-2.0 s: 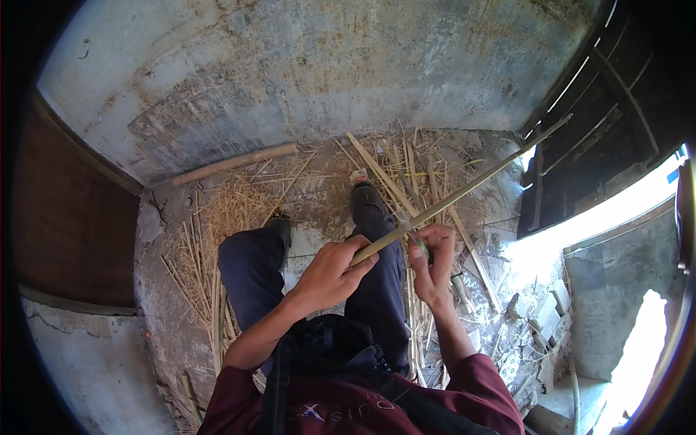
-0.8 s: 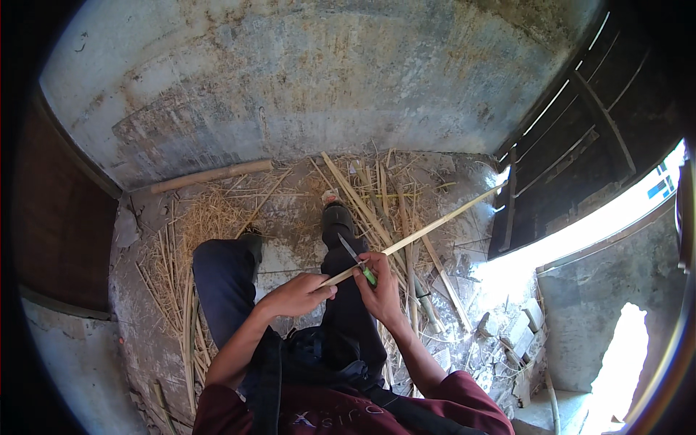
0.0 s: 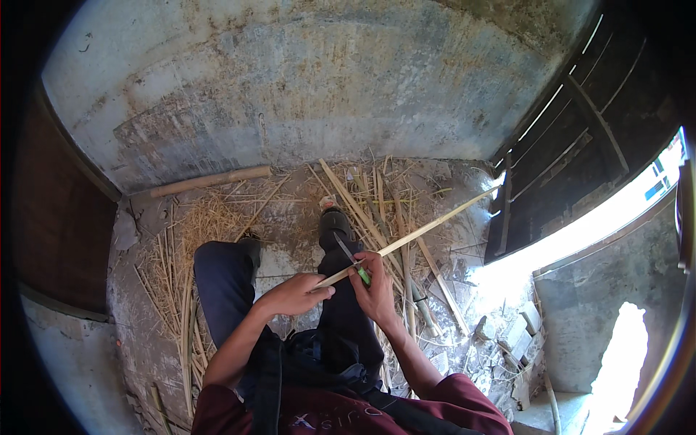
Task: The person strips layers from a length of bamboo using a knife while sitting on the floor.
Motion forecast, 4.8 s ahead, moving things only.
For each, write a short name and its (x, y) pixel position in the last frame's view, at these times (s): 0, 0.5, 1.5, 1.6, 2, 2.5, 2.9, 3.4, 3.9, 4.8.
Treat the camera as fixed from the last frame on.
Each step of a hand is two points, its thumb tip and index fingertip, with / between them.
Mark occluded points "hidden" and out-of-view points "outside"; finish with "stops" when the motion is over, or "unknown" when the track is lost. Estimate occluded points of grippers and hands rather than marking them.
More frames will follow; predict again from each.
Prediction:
long bamboo strip: (409, 238) (407, 238) (385, 239) (385, 238) (369, 248) (354, 259) (358, 264) (357, 267) stops
green-handled knife: (355, 261) (353, 260) (340, 281) (336, 281) (325, 283) (310, 288) (309, 292) (305, 286) stops
left hand: (334, 292)/(319, 297) (334, 287)/(321, 292) (333, 302)/(309, 298) (327, 306)/(302, 302) (310, 297)/(300, 309) (294, 297)/(287, 309) (290, 292)/(285, 305) (288, 286)/(285, 292) stops
right hand: (353, 271)/(361, 255) (352, 270)/(361, 255) (345, 292)/(349, 282) (340, 293)/(343, 283) (327, 293)/(329, 284) (316, 297)/(317, 289) (317, 300)/(320, 290) (315, 301)/(318, 292) (307, 305)/(309, 291) (322, 300)/(309, 278)

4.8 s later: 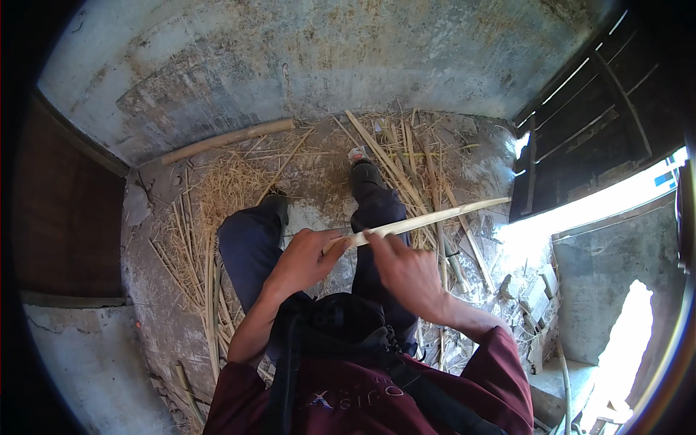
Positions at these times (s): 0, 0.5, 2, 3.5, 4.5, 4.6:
green-handled knife: (368, 241) (368, 244) (370, 243) (394, 221) (381, 224) (370, 235)
left hand: (349, 241)/(342, 245) (349, 241)/(338, 251) (349, 239)/(343, 243) (343, 244)/(335, 252) (337, 230)/(333, 226) (336, 233)/(330, 231)
right hand: (385, 258)/(373, 233) (376, 264)/(379, 244) (382, 261)/(381, 239) (391, 235)/(397, 215) (384, 236)/(387, 220) (375, 246)/(378, 228)

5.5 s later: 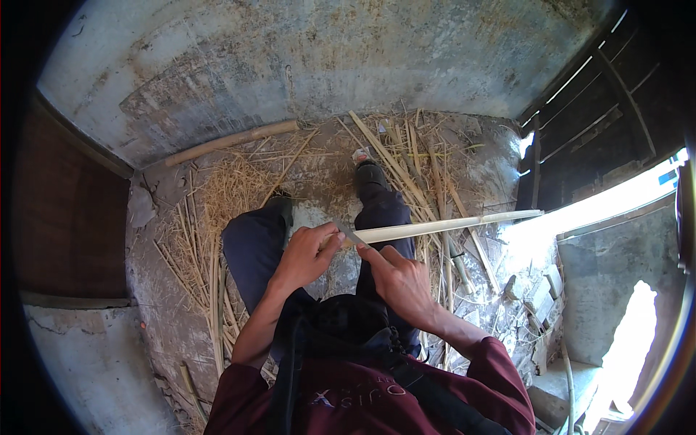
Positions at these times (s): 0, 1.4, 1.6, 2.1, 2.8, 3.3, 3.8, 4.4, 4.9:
long bamboo strip: (433, 227) (428, 228) (434, 226) (452, 208) (426, 146) (432, 178) (433, 184) (444, 175) (450, 173)
green-handled knife: (358, 241) (382, 231) (395, 225) (389, 230) (389, 232) (382, 235) (376, 242) (374, 241) (381, 241)
left hand: (343, 235)/(336, 239) (349, 241)/(342, 239) (343, 243)/(338, 244) (354, 264)/(356, 276) (381, 244)/(371, 246) (373, 242)/(362, 250) (373, 256)/(366, 258) (368, 247)/(356, 261) (368, 241)/(356, 259)
right hand: (377, 266)/(363, 247) (392, 253)/(385, 236) (404, 248)/(407, 227) (397, 247)/(397, 236) (394, 249)/(397, 240) (387, 249)/(390, 240) (383, 255)/(384, 248) (380, 255)/(382, 250) (384, 251)/(385, 247)

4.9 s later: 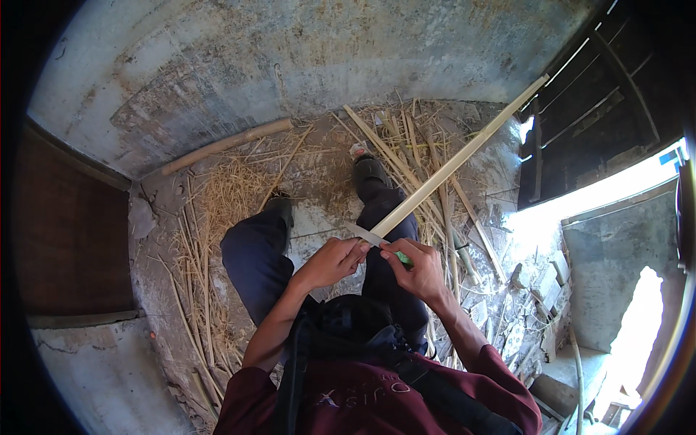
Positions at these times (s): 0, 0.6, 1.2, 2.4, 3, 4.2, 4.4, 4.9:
long bamboo strip: (450, 167) (451, 169) (445, 174) (442, 163) (450, 156) outside outside (296, 4)
green-handled knife: (382, 244) (386, 232) (388, 241) (491, 171) (464, 168) (359, 64) (367, 68) (389, 67)
left hand: (368, 244)/(357, 262) (367, 244)/(355, 259) (364, 251)/(356, 266) (349, 255)/(342, 265) (354, 259)/(351, 267) (308, 127)/(314, 155) (303, 135)/(310, 168) (297, 161)/(312, 179)
right hand: (386, 254)/(386, 249) (401, 243)/(399, 237) (396, 254)/(396, 251) (494, 176)/(495, 176) (453, 169)/(451, 160) (355, 82)/(343, 80) (354, 88)/(342, 91) (373, 84)/(360, 89)

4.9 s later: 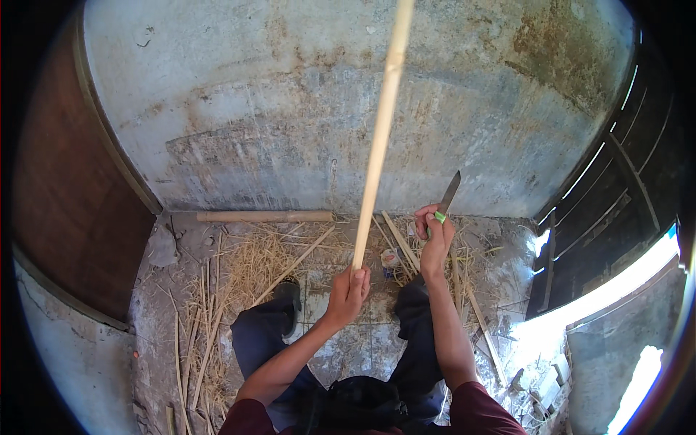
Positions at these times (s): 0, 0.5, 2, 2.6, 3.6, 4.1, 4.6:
long bamboo strip: (383, 125) (376, 118) (424, 162) (419, 160) (445, 154) (321, 149) (285, 250)
green-handled knife: (446, 201) (451, 201) (440, 201) (437, 202) (440, 204) (439, 230) (392, 232)
left hand: (359, 267)/(364, 283) (360, 252)/(365, 276) (376, 262)/(391, 306) (383, 265)/(404, 290) (387, 266)/(390, 285) (354, 250)/(368, 267) (343, 245)/(360, 256)
right hand: (431, 214)/(420, 216) (439, 214)/(427, 215) (415, 213)/(419, 195) (407, 213)/(412, 199) (420, 213)/(422, 201) (432, 237)/(424, 233) (393, 244)/(386, 251)

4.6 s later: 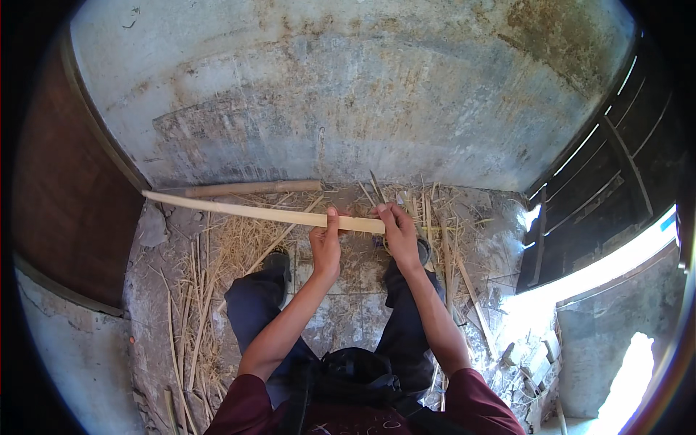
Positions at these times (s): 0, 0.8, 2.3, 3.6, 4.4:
long bamboo strip: (272, 215) (263, 199) (228, 204) (226, 204) (231, 201)
green-handled knife: (381, 196) (392, 210) (368, 234) stops
left hand: (330, 209)/(348, 220) (276, 188)/(298, 198) (261, 189)/(276, 213) (265, 190)/(279, 213) (267, 190)/(281, 205)
right hand: (382, 207)/(375, 215) (372, 224)/(369, 209) (374, 243)/(376, 233) stops

